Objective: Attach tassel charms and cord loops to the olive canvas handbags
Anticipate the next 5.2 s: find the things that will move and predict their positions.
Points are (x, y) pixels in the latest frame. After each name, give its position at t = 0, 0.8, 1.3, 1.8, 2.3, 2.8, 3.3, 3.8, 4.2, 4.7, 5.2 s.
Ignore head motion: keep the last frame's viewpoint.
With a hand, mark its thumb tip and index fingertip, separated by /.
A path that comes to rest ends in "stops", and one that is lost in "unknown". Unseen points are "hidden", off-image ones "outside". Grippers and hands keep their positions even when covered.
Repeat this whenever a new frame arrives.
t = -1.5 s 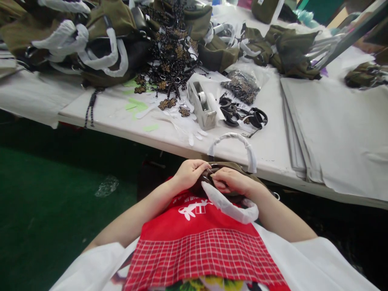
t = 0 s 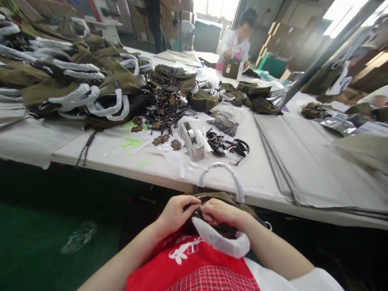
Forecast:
olive canvas handbag with wrapped handles: (221, 212) (224, 211) (235, 210) (228, 215) (223, 210) (219, 209) (216, 212) (216, 211) (218, 207) (216, 208) (218, 205)
coiled black strap: (240, 148) (240, 148) (241, 146) (233, 168) (232, 168) (230, 169) (229, 169) (228, 167) stops
left hand: (198, 205)/(202, 204) (225, 157)/(226, 157) (240, 157)/(243, 153) (219, 169)/(225, 168) (213, 169)/(216, 166) (203, 174)/(204, 175) (201, 177)/(204, 176) (205, 178)/(206, 184) (209, 172)/(208, 172) (215, 185)/(214, 186) (217, 185)/(218, 190)
right hand: (201, 210)/(210, 221) (213, 200)/(204, 206) (217, 208)/(207, 211) (222, 199)/(219, 202) (226, 189)/(222, 193) (216, 183)/(216, 187) (210, 186)/(210, 189) (209, 185)/(209, 188) (216, 188)/(217, 184) (218, 187)/(221, 186) (222, 181)/(222, 183)

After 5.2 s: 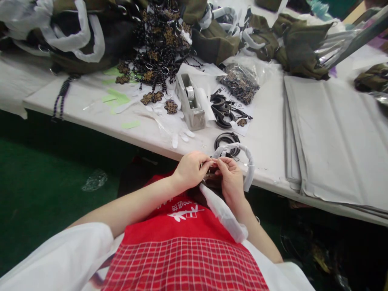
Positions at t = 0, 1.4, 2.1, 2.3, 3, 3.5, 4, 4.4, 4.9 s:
olive canvas handbag with wrapped handles: (209, 184) (213, 187) (212, 186) (211, 187) (212, 187) (220, 197) (216, 194) (199, 189) (210, 194)
coiled black strap: (227, 145) (227, 146) (226, 145) (226, 145) (225, 145) (222, 146) (221, 144) (213, 123) (236, 128)
left hand: (212, 163)/(212, 168) (211, 162)/(210, 170) (210, 162)/(208, 171) (211, 162)/(208, 170) (210, 163)/(207, 171) (208, 183)/(203, 184) (199, 158)/(201, 157) (199, 136)/(204, 136) (202, 172)/(209, 167)
right hand: (218, 160)/(219, 161) (215, 162)/(215, 161) (214, 162)/(212, 164) (214, 162)/(212, 164) (214, 163)/(211, 166) (231, 145)/(227, 146) (225, 158)/(219, 154) (207, 148)/(207, 139) (221, 148)/(221, 138)

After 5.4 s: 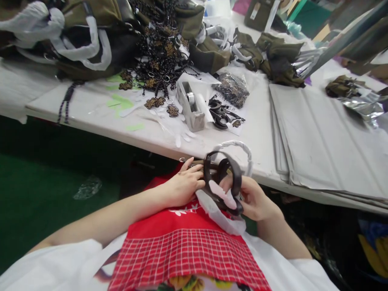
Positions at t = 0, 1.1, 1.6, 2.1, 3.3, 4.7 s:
olive canvas handbag with wrapped handles: (215, 182) (217, 189) (201, 171) (201, 174) (196, 174) (203, 174)
left hand: (199, 190)/(205, 190) (197, 203)/(195, 205) (179, 163)/(173, 166) (193, 154)/(189, 152) (148, 78)/(150, 80) (188, 175)/(193, 173)
right hand: (228, 200)/(225, 194) (220, 192)/(218, 193) (230, 152)/(224, 155) (225, 159)/(226, 155) (224, 171)/(222, 168) (200, 170)/(198, 181)

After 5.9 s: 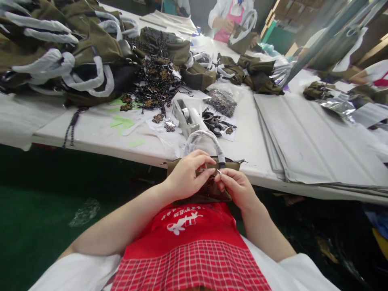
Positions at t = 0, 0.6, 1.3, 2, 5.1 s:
olive canvas handbag with wrapped handles: (205, 179) (205, 177) (207, 180) (205, 176) (257, 152)
black cord tassel charm: (217, 179) (232, 192) (229, 183) (228, 181) (270, 150)
olive canvas handbag with wrapped handles: (94, 61) (94, 61) (94, 61) (94, 61) (189, 163)
left hand: (212, 171)/(216, 170) (222, 171)/(223, 175) (229, 158)/(225, 157) (219, 162)/(210, 165) (245, 213)/(238, 158)
right hand: (221, 175)/(215, 181) (229, 174)/(228, 184) (222, 167)/(221, 173) (227, 166)/(226, 172) (209, 192)/(212, 172)

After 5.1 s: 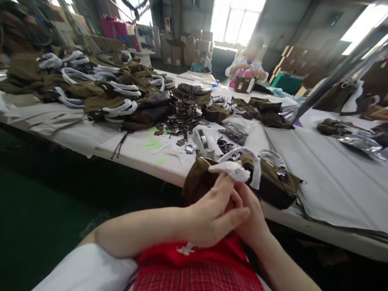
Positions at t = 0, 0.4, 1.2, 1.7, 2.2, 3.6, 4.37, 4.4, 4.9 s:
olive canvas handbag with wrapped handles: (203, 182) (208, 200) (223, 203) (221, 206) (219, 207) (204, 199) (209, 197) stops
small green paper strip: (161, 161) (161, 161) (161, 161) (161, 161) (161, 161) (163, 159) (206, 186) (204, 185) (202, 190)
left hand: (247, 210)/(244, 172) (238, 242)/(243, 255) (210, 187)/(212, 190) (215, 189)/(214, 187) (213, 192)/(215, 188) (164, 162)/(162, 160) (200, 185)/(198, 186) (202, 187)/(199, 189) (197, 188)/(199, 189)
right hand: (221, 203)/(224, 187) (252, 203)/(238, 206) (210, 219)/(206, 229) (203, 204)/(206, 209) (213, 204)/(216, 211) (205, 201)/(204, 207) (205, 202)/(203, 204) stops

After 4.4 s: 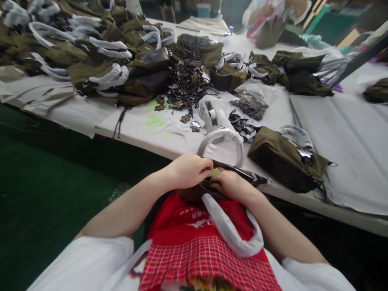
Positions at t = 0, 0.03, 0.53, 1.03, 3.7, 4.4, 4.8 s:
olive canvas handbag with wrapped handles: (218, 182) (219, 183) (219, 183) (220, 185) (218, 197) (221, 197) (223, 202)
left hand: (209, 171)/(206, 171) (211, 174)/(207, 175) (205, 173)/(207, 173) (206, 177)/(203, 178) (209, 178)/(210, 182) (207, 179)/(208, 184) (219, 188)/(218, 195)
right hand: (214, 186)/(211, 187) (214, 186)/(212, 187) (214, 186)/(211, 187) (214, 189)/(211, 190) (222, 200)/(222, 203) (253, 150)/(251, 149) (228, 195)/(223, 192)

